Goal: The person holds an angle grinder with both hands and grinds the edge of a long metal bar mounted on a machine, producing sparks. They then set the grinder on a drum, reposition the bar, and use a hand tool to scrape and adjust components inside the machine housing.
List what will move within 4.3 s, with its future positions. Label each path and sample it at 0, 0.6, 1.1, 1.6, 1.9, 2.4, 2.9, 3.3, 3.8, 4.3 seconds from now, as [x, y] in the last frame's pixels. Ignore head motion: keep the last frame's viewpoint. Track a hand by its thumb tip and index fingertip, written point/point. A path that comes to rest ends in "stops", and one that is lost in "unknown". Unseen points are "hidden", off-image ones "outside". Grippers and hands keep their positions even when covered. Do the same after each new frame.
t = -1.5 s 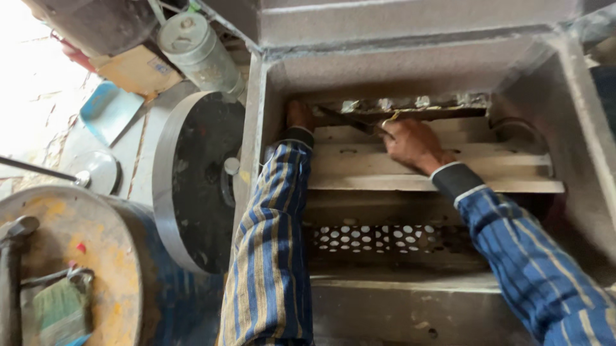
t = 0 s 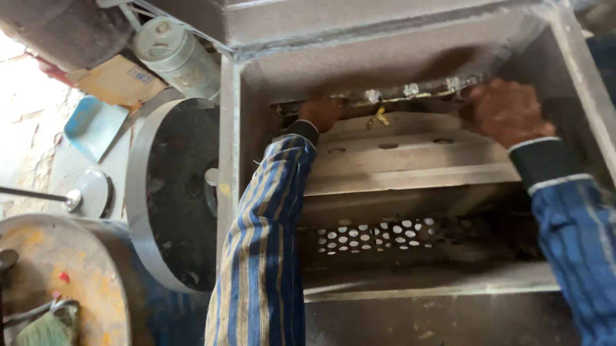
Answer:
knife with string-wrapped handle: [450, 109] [457, 104] [456, 111] [462, 103] [474, 112] [490, 98] [503, 101] [507, 113] [498, 118] [496, 115]
left hand: [339, 109]/[342, 108] [338, 123]/[333, 112] [375, 106]/[377, 100] [376, 110]/[378, 107] [387, 115]/[388, 111] [380, 118]/[379, 119] [415, 237]/[419, 212] [406, 221]/[415, 211] [401, 225]/[410, 213] [401, 224]/[407, 215]
right hand: [465, 114]/[479, 105] [489, 117]/[504, 112] [497, 102]/[504, 117] [503, 106]/[508, 108] [508, 110]/[510, 110] [510, 107]/[510, 113] [524, 97]/[531, 100] [502, 122]/[498, 103] [496, 122]/[495, 120] [497, 119]/[502, 119]

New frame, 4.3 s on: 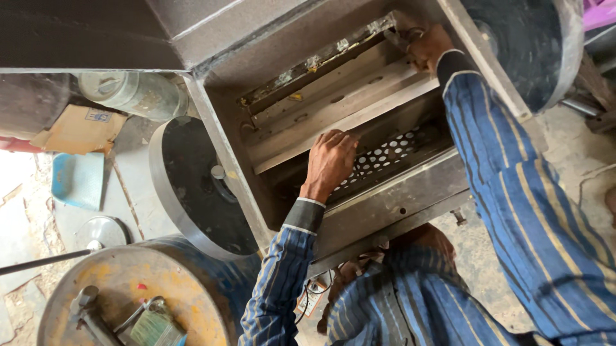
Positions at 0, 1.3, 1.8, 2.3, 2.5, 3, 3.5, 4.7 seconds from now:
knife with string-wrapped handle: [398, 41] [390, 39] [390, 32] [390, 33] [396, 30] [395, 29] [397, 35] [416, 49]
left hand: [354, 146]/[355, 139] [346, 135]/[346, 129] [340, 135]/[342, 127] [334, 132]/[334, 124] [339, 134]/[339, 127] [342, 134]/[343, 127] [339, 135]/[340, 127] [402, 10]/[398, 12]
right hand: [400, 45]/[403, 43] [387, 37]/[395, 46] [386, 47]/[386, 52] [388, 41]/[395, 36] [395, 48]/[400, 29] [406, 42]/[406, 45] [406, 49]/[406, 53] [424, 65]/[427, 61]

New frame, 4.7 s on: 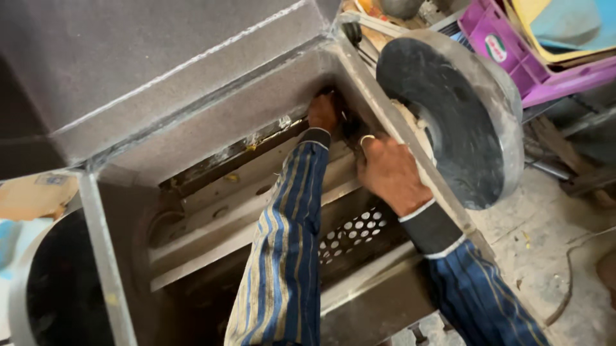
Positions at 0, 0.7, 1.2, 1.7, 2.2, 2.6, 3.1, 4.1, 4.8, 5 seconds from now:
small yellow scrap: hidden hidden hidden hidden hidden hidden [290, 146] [306, 141] stops
left hand: [346, 89]/[343, 89] [342, 102]/[338, 103] [326, 111]/[328, 106] [298, 128]/[309, 116] [319, 113]/[317, 114] [311, 117]/[311, 113] [293, 134]/[301, 126] [301, 127]/[297, 129] [287, 123]/[287, 110] [269, 128]/[274, 121]
right hand: [362, 154]/[366, 149] [378, 160]/[379, 157] [381, 162]/[378, 156] [371, 160]/[373, 155] [369, 162]/[373, 156] [371, 162]/[371, 154] [369, 158]/[373, 153] [367, 162]/[371, 157] [371, 154]/[370, 149] [369, 153]/[368, 148]

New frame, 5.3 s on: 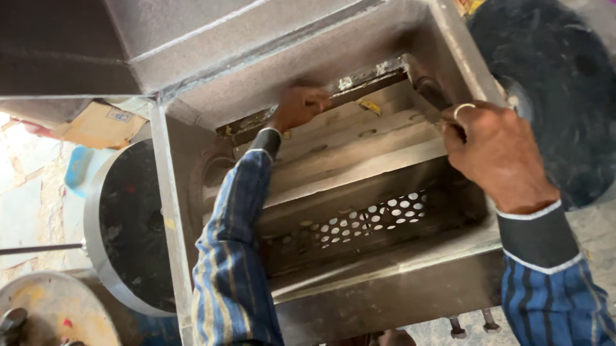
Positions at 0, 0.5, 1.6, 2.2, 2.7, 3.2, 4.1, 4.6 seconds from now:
knife with string-wrapped handle: [428, 110] [428, 111] [428, 114] [429, 113] [423, 113] [418, 112] [366, 120] [373, 116]
left hand: [323, 101]/[325, 94] [332, 100]/[330, 101] [340, 100]/[336, 102] [324, 99]/[321, 98] [331, 97]/[330, 97] [312, 99]/[313, 93] [261, 114]/[261, 116] [257, 121]/[257, 120]
right hand: [450, 127]/[448, 116] [449, 129]/[450, 122] [448, 130]/[446, 119] [449, 130]/[445, 118] [445, 130]/[446, 124] [443, 126]/[440, 116] [405, 129]/[400, 114] [411, 125]/[409, 114]

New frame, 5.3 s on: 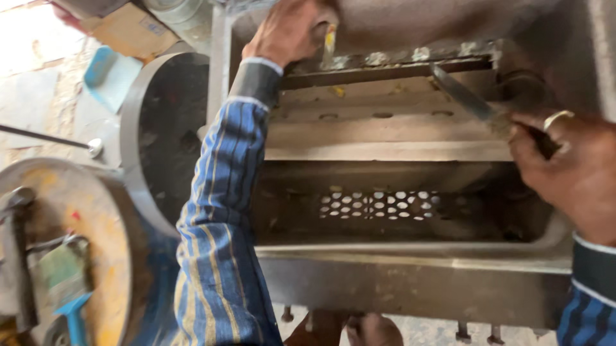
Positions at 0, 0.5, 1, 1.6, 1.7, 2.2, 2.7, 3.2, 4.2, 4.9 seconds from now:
knife with string-wrapped handle: [472, 102] [468, 105] [461, 109] [322, 84] [305, 82] [286, 93] [280, 93] [286, 79] [320, 81] [311, 62]
pale yellow strip: [329, 42] [343, 73] [343, 73] [343, 73] [343, 73] [343, 73] [343, 73] hidden hidden hidden
left hand: [318, 43]/[329, 25] [295, 83]/[292, 79] [297, 79]/[295, 80] [334, 164]/[330, 165] [338, 157]/[333, 161] [281, 125]/[280, 127] [269, 127]/[268, 126] [265, 125]/[268, 126] [259, 130]/[261, 127] [256, 124]/[259, 123]
right hand: [515, 125]/[523, 115] [508, 126]/[508, 113] [513, 129]/[515, 110] [334, 96]/[336, 97] [313, 90]/[315, 94] [292, 94]/[293, 93] [284, 92]/[281, 88] [295, 85]/[294, 83] [332, 88]/[325, 76] [322, 53]/[316, 52]

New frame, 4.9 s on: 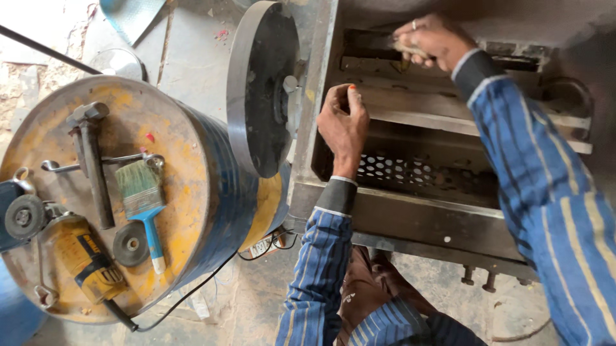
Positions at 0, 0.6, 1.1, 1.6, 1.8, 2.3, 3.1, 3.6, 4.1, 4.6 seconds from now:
knife with string-wrapped handle: [390, 43] [445, 56] [561, 76] [556, 82] [481, 83] [444, 86] [546, 88] [532, 89] [556, 92] [536, 96]
left hand: [352, 87]/[350, 87] [352, 91]/[351, 90] [368, 94]/[366, 92] [377, 101]/[376, 101] [377, 102]/[374, 102] [384, 103]/[381, 104] [383, 103]/[380, 101] [383, 104]/[380, 101] [398, 110]/[386, 119] [383, 104]/[378, 107]
right hand: [403, 38]/[396, 35] [447, 58]/[444, 58] [577, 90]/[590, 103] [553, 89]/[564, 90] [497, 95]/[505, 91] [473, 102]/[480, 99] [530, 107]/[537, 108] [522, 111]/[534, 107] [541, 121]/[553, 116] [543, 108]/[564, 110]

